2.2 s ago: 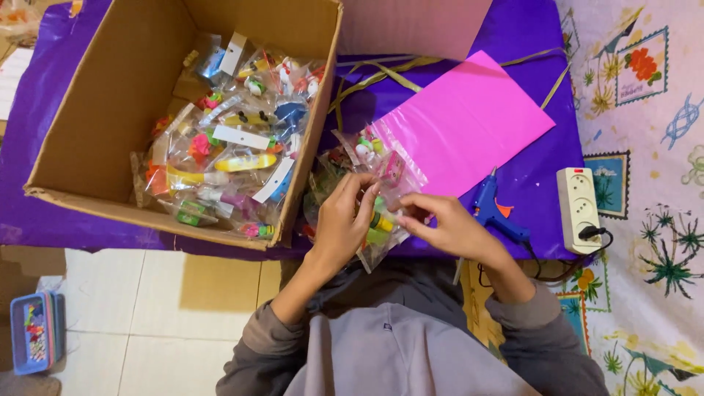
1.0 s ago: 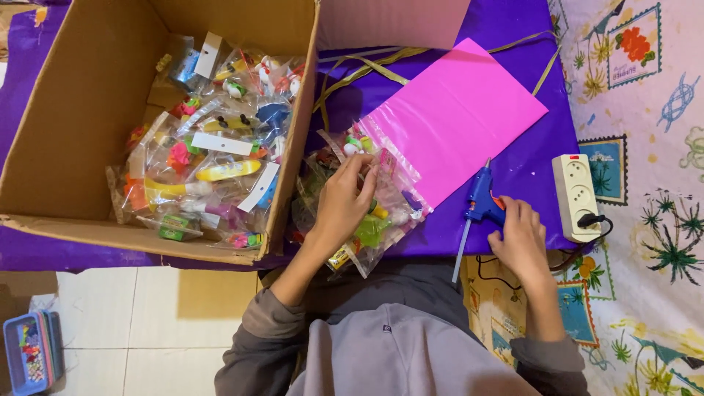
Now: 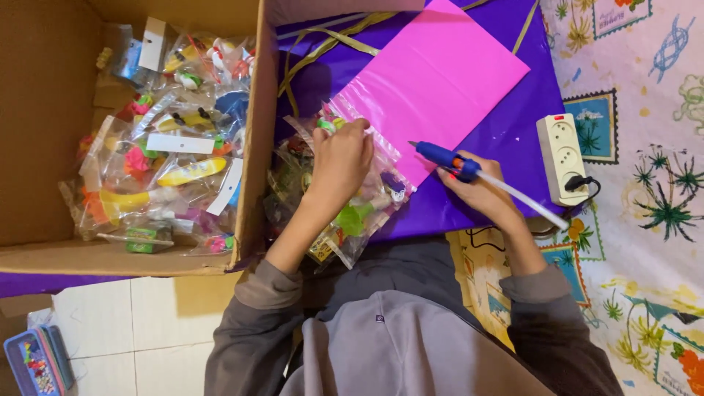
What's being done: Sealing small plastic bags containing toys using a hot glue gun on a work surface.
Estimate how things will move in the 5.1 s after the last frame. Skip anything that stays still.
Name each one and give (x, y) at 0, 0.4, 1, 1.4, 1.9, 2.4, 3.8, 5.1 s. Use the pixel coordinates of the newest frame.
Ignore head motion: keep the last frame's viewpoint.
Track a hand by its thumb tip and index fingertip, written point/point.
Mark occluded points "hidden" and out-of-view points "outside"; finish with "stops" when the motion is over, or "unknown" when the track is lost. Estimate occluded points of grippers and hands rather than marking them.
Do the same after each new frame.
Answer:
blue hot glue gun: (449, 161) (433, 162) (427, 154) (426, 154) (428, 156) (427, 157) (431, 164) (463, 139)
clear bag with yellow and green toy: (370, 165) (383, 167) (384, 165) (384, 165) (385, 165) (385, 165) (386, 165) (398, 173)
left hand: (370, 139)/(371, 130) (383, 151)/(382, 144) (384, 153)/(383, 144) (386, 152)/(382, 145) (387, 151)/(382, 145) (388, 152)/(382, 146) (387, 152)/(382, 146) (405, 135)/(409, 126)
right hand: (442, 174)/(449, 172) (431, 179)/(436, 168) (433, 175)/(433, 157) (428, 173)/(430, 155) (431, 170)/(430, 156) (430, 171)/(429, 157) (435, 177)/(439, 169) (430, 162)/(438, 158)

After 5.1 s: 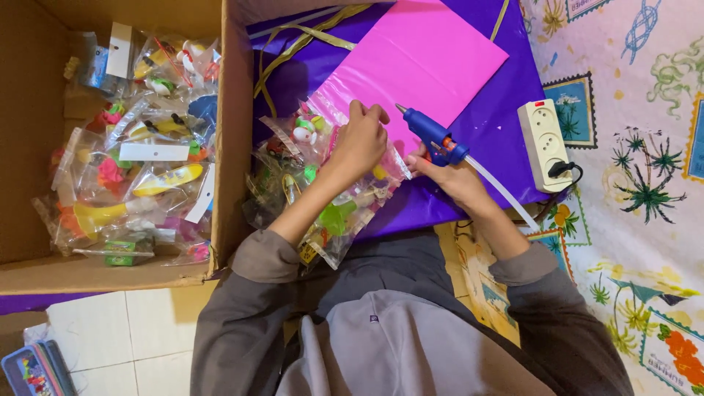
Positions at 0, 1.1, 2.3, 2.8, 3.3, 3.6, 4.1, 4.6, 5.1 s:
blue hot glue gun: (435, 135) (412, 145) (403, 146) (403, 145) (402, 144) (401, 147) (413, 146) (416, 145) (456, 162)
clear bag with yellow and green toy: (377, 171) (383, 172) (386, 173) (386, 171) (386, 171) (386, 172) (392, 175) (394, 176) (382, 163)
left hand: (381, 132)/(385, 123) (380, 139)/(372, 149) (377, 157)/(371, 152) (373, 151)/(367, 148) (373, 154)/(368, 148) (374, 155)/(368, 148) (394, 161)/(380, 160) (397, 184)/(383, 163) (391, 158)/(375, 159)
right hand: (409, 158)/(418, 153) (408, 168)/(410, 156) (406, 167)/(407, 155) (405, 166)/(408, 155) (405, 164)/(408, 152) (405, 167)/(408, 156) (412, 169)/(417, 154) (412, 168)/(418, 153) (434, 167)/(442, 176)

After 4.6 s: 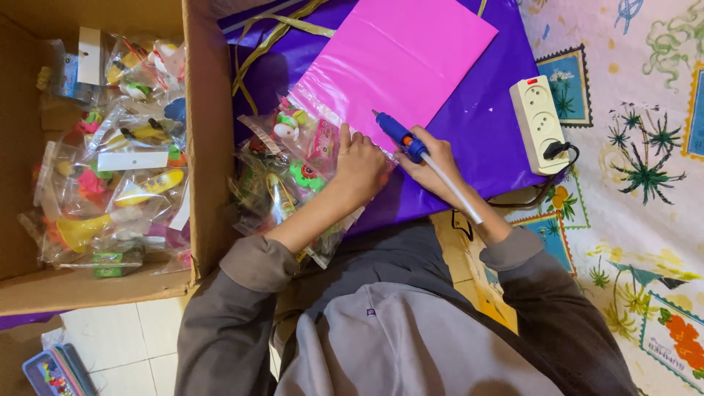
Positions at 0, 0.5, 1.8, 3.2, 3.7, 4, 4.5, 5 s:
blue hot glue gun: (401, 135) (441, 152) (403, 157) (402, 155) (428, 150) (444, 141) stops
clear bag with yellow and green toy: (383, 167) (368, 156) (365, 140) (366, 141) (366, 151) (376, 164) hidden hidden
left hand: (386, 175)/(370, 155) (376, 149)/(362, 152) (370, 131)/(367, 137) (371, 133)/(368, 137) (375, 143)/(367, 144) (384, 160)/(369, 150) (386, 165)/(375, 150) (388, 167)/(377, 150)
right hand: (399, 159)/(404, 143) (419, 159)/(427, 167) (393, 168)/(410, 165) (397, 171)/(414, 169) (420, 168)/(434, 165) (434, 157)/(444, 156) (419, 152)/(425, 147) (419, 153)/(424, 151)

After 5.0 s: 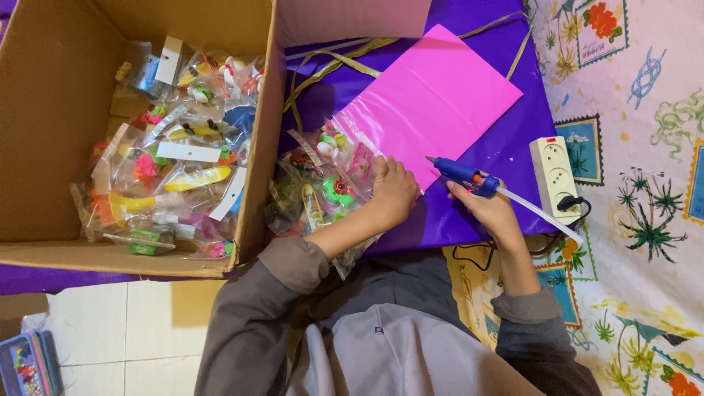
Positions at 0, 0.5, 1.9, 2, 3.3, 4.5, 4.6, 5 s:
blue hot glue gun: (468, 177) (470, 178) (439, 195) (440, 193) (441, 195) (455, 214) (467, 211) (485, 203)
clear bag with yellow and green toy: hidden hidden (401, 181) (401, 181) (402, 184) (405, 196) (404, 197) hidden
left hand: (412, 197)/(404, 181) (408, 186)/(404, 175) (412, 172)/(399, 168) (412, 172)/(398, 168) (413, 174)/(400, 168) (413, 182)/(400, 175) (410, 188)/(399, 177) (404, 187)/(404, 182)
right hand: (448, 186)/(451, 185) (450, 187)/(454, 186) (432, 205)/(441, 200) (431, 205)/(441, 199) (433, 204)/(447, 206) (460, 227)/(458, 210) (462, 226)/(466, 213) (468, 210)/(476, 216)

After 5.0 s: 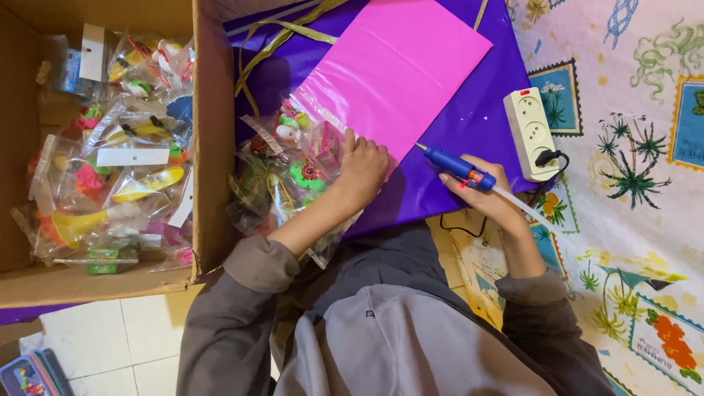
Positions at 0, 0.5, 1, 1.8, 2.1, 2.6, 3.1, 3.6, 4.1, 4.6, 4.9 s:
blue hot glue gun: (460, 169) (462, 152) (466, 155) (443, 173) (427, 171) (418, 171) (419, 171) (419, 170) (422, 171) (429, 174) (444, 175)
left hand: (377, 161)/(377, 155) (392, 162)/(379, 155) (395, 163)/(382, 154) (381, 153)/(375, 155) (382, 150)/(378, 154) (381, 150)/(377, 154) (382, 151)/(377, 154) (380, 151)/(378, 155) (384, 156)/(378, 157) (385, 165)/(379, 160) (386, 168)/(383, 162)
right hand: (443, 178)/(452, 184) (451, 185)/(438, 158) (452, 208)/(438, 160) (427, 184)/(434, 188) (422, 185)/(428, 182) (415, 185)/(424, 181) (416, 183)/(428, 183) (416, 182)/(429, 184) (417, 182)/(431, 186) (426, 189)/(442, 189) (437, 190)/(452, 191)

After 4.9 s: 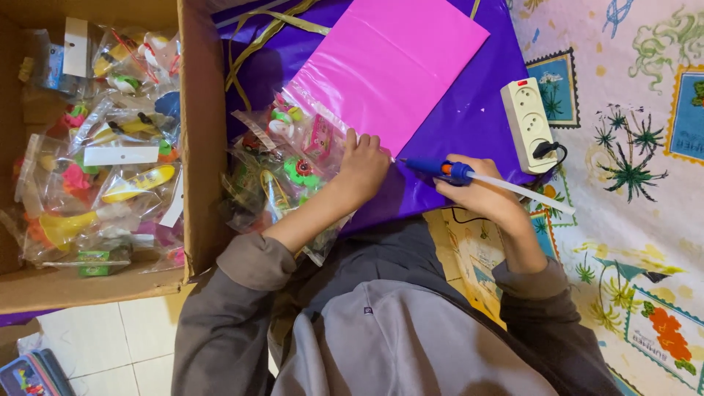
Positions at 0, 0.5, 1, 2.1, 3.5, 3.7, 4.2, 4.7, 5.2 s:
blue hot glue gun: (441, 169) (446, 167) (435, 172) (421, 167) (435, 175) (445, 171) (439, 161) (431, 166) (435, 179)
clear bag with yellow and green toy: (372, 165) (372, 164) (371, 162) (371, 162) (352, 146) stops
right hand: (434, 184)/(450, 185) (438, 181)/(451, 183) (430, 187)/(440, 186) (416, 175)/(434, 183) (429, 183)/(448, 189) (439, 183)/(453, 186) (431, 177)/(441, 166) (437, 190)/(436, 162) (434, 197)/(433, 185)

